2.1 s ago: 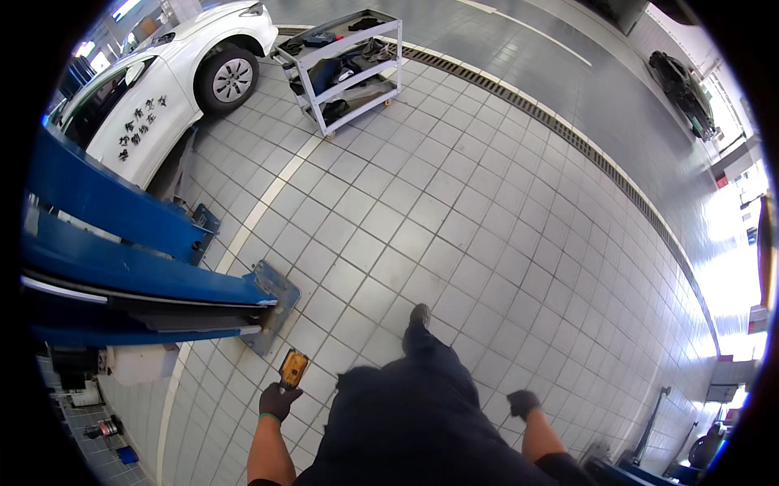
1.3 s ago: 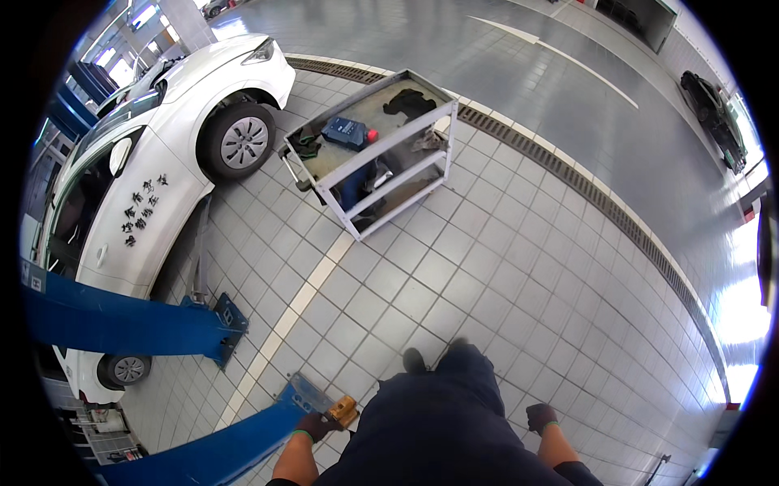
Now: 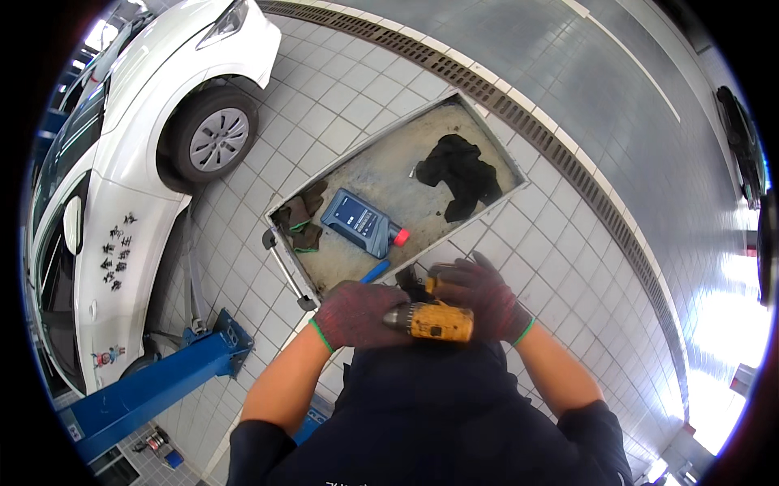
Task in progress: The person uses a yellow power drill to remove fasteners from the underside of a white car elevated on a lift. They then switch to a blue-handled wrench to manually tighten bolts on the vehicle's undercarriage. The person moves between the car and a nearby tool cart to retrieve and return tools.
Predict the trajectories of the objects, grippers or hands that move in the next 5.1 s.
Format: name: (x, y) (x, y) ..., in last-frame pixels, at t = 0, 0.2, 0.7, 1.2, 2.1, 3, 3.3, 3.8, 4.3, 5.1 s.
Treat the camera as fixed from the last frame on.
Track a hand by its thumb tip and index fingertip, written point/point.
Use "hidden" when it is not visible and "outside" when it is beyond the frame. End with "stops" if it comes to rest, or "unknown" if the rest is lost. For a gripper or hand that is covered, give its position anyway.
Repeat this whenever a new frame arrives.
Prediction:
yellow power drill: (436, 320) (471, 306) (545, 352) (519, 408) outside outside outside outside outside outside
gray metal tool cart: (396, 200) (396, 200) (394, 196) (397, 191) (411, 244) (398, 291) (434, 343) hidden hidden hidden
left hand: (409, 341)/(401, 308) (440, 311)/(439, 273) (333, 309)/(329, 297) (368, 330)/(360, 315) (386, 377)/(380, 365) (411, 402)/(404, 377) (478, 413)/(476, 389) (512, 435)/(511, 418) (529, 451)/(534, 438) unknown
right hand: (455, 321)/(439, 289) (466, 320)/(461, 289) (527, 356)/(536, 345) (505, 415)/(511, 405) outside outside outside outside outside outside

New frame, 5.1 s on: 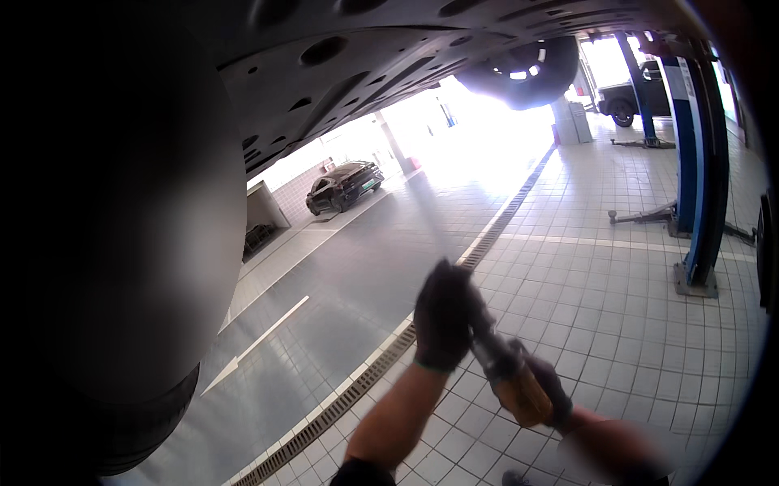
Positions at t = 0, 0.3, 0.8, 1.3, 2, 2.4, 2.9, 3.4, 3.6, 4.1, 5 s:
yellow power drill: (514, 383) (449, 261) (384, 233) (306, 224) (298, 232) (296, 239) (305, 235) (312, 223) (299, 220) (302, 212) (297, 222)
left hand: (436, 268)/(464, 269) (368, 115)/(392, 105) (320, 127)/(332, 122) (268, 146)/(274, 148) (265, 136)/(270, 141) (265, 137)/(270, 142) (249, 144)/(252, 146) (270, 176)/(274, 173) (270, 162)/(272, 164) (272, 157)/(271, 165) (264, 152)/(265, 151)
right hand: (504, 378)/(501, 367) (441, 252)/(435, 234) (382, 236)/(376, 203) (314, 223)/(310, 202) (289, 234)/(281, 227) (282, 248)/(277, 237) (303, 240)/(297, 215) (315, 230)/(311, 215) (302, 224)/(301, 211) (297, 217)/(293, 207) (290, 222)/(284, 217)

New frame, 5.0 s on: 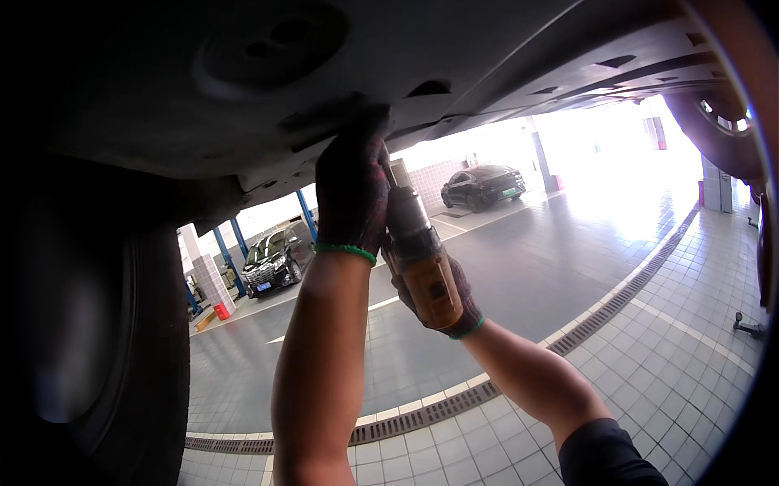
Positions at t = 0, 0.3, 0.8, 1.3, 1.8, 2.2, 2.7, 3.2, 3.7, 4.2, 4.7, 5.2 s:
yellow power drill: (424, 265) (431, 261) (525, 322) (543, 353) (449, 363) (362, 295) (339, 268) (340, 270) (344, 270) (430, 280) (554, 210) (573, 180)
left hand: (379, 117)/(384, 117) (358, 117)/(365, 112) (379, 263)/(391, 262) (433, 308)/(435, 294) (371, 285)/(387, 279) (330, 217)/(333, 230) (323, 185)/(317, 195) (322, 180)/(315, 193) (313, 173)/(306, 194) (339, 205)/(345, 214) (544, 154)/(543, 142) (564, 125)/(571, 118)
right hand: (410, 262)/(401, 247) (424, 277)/(423, 241) (514, 331)/(514, 305) (531, 354)/(533, 342) (440, 378)/(440, 343) (356, 309)/(358, 280) (332, 282)/(333, 254) (315, 288)/(312, 266) (336, 271)/(331, 260) (427, 284)/(427, 261) (555, 204)/(543, 200) (573, 174)/(566, 168)

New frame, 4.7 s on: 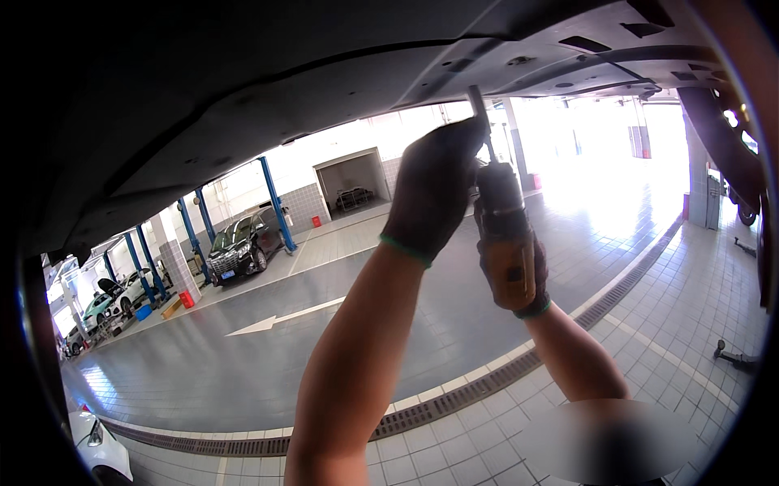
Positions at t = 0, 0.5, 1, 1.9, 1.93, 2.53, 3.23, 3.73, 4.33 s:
yellow power drill: (506, 241) (542, 197) (555, 198) (527, 204) (527, 204) (536, 243) (534, 450) outside outside
left hand: (483, 152)/(484, 130) (531, 104)/(545, 93) (529, 99)/(534, 89) (524, 86)/(527, 77) (521, 89)/(525, 79) (503, 108)/(499, 104) outside unknown
right hand: (509, 230)/(490, 223) (542, 187)/(532, 176) (512, 212)/(520, 180) (512, 198)/(503, 186) (513, 198)/(504, 187) (533, 243)/(528, 227) (527, 462)/(527, 455) outside outside

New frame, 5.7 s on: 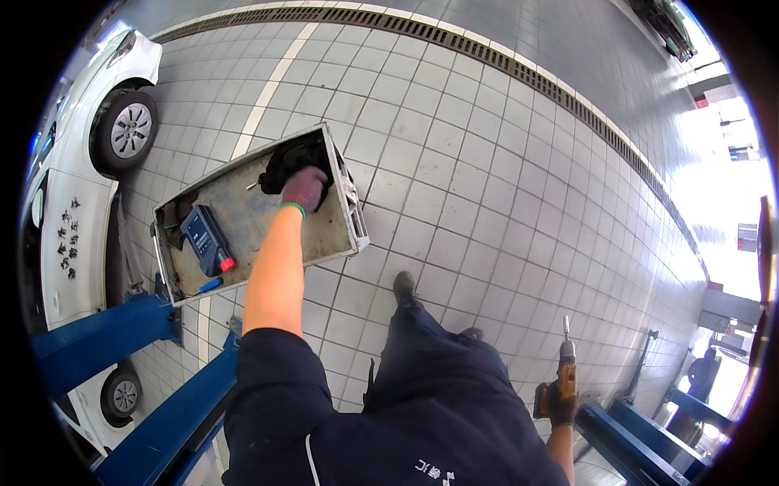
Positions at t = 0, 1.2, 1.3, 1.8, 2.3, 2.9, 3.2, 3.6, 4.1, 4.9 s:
yellow power drill: (566, 378) (554, 348) (572, 355) (709, 369) hidden hidden hidden hidden hidden hidden
left hand: (318, 185)/(323, 182) (554, 240)/(551, 231) (620, 265)/(616, 252) unknown
right hand: (551, 387)/(555, 385) (542, 357)/(556, 345) (563, 363)/(576, 350) (705, 367)/(717, 364) unknown

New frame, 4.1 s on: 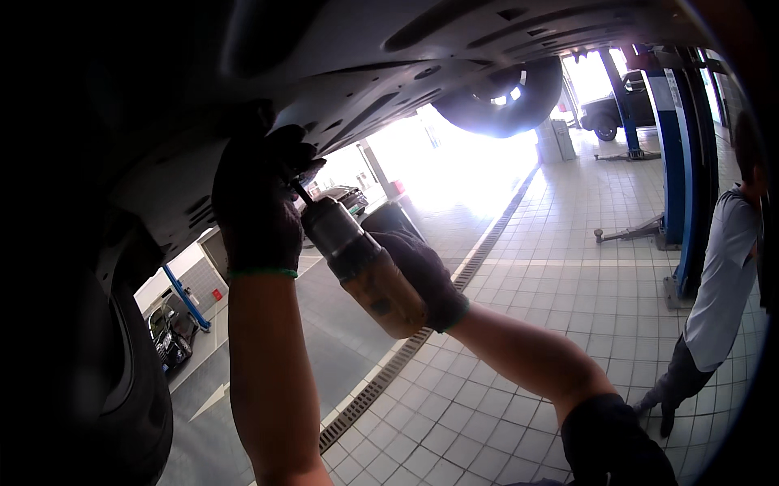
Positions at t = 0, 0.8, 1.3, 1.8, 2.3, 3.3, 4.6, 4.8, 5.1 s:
yellow power drill: (369, 275) (470, 169) (458, 160) (446, 172) (459, 166) (510, 137) (488, 142) (495, 139) (500, 144)
left hand: (251, 126)/(265, 115) (454, 96)/(448, 97) (428, 93)/(434, 86) (437, 93)/(432, 88) (429, 76)/(424, 75) (494, 84)/(495, 90) (492, 79)/(488, 75) (498, 78)/(486, 71) (482, 80)/(480, 71)
right hand: (367, 285)/(360, 245) (468, 174)/(469, 160) (442, 170)/(438, 148) (427, 182)/(422, 164) (458, 169)/(454, 155) (511, 137)/(505, 132) (479, 142)/(470, 140) (492, 139)/(482, 135) (501, 142)/(490, 140)

